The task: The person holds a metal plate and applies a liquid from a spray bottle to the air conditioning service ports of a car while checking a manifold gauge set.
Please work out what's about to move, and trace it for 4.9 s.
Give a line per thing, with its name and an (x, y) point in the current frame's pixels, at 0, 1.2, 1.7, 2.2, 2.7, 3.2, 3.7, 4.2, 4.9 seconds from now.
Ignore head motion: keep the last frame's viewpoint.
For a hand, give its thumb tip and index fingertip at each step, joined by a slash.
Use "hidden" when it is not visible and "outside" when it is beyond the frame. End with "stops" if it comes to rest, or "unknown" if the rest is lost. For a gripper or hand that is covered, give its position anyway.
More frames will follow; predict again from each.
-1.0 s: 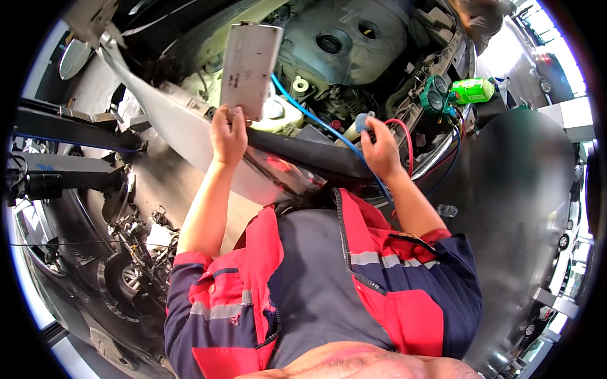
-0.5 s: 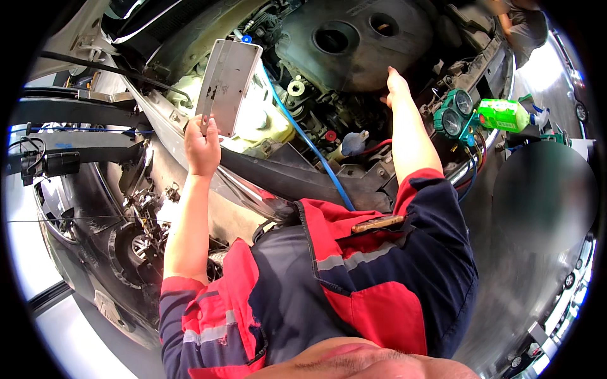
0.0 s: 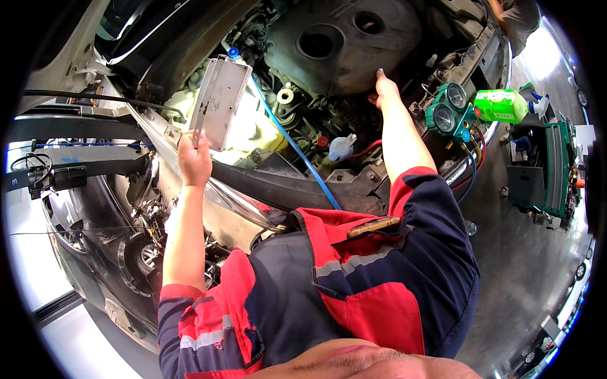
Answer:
black plastic engine cover: (343, 44) (343, 42) (343, 43) (344, 42) (344, 43) (344, 45) (340, 47) (340, 43) (353, 27)
right hand: (379, 68)/(375, 78) (392, 58)/(388, 70) (400, 48)/(397, 60) (398, 48)/(397, 63) (399, 49)/(398, 64) (399, 47)/(400, 63) (409, 29)/(412, 45) (368, 57)/(384, 62) (261, 53)/(261, 48)

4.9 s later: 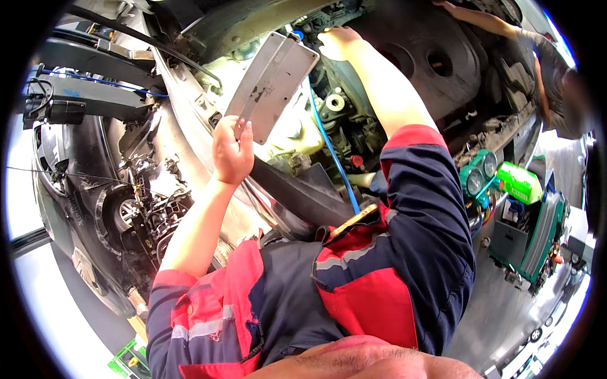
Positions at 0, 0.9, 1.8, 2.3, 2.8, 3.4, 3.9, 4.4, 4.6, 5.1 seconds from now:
flat rectangular metal work light: (270, 87) (269, 90) (267, 85) (271, 86) (271, 88) (275, 89) (272, 84) (316, 52) (334, 29) hidden
black plastic engine cover: (425, 62) (422, 60) (434, 73) (420, 82) (426, 82) (468, 75) hidden hidden hidden hidden
left hand: (248, 127)/(242, 124) (246, 138)/(239, 137) (243, 125)/(242, 128) (251, 119)/(245, 120) (249, 118)/(244, 120) (250, 118)/(245, 120) (247, 116)/(243, 118) (284, 59)/(279, 68) (322, 34)/(312, 37) (368, 8)/(359, 2)
right hand: (325, 47)/(325, 41) (315, 31)/(333, 31) (338, 42)/(345, 30) (440, 106)/(445, 115) (448, 119)/(440, 124) (460, 139)/(455, 134) (429, 192)/(437, 184) (436, 195)/(437, 189) (434, 196)/(435, 189) (428, 201)/(432, 192)

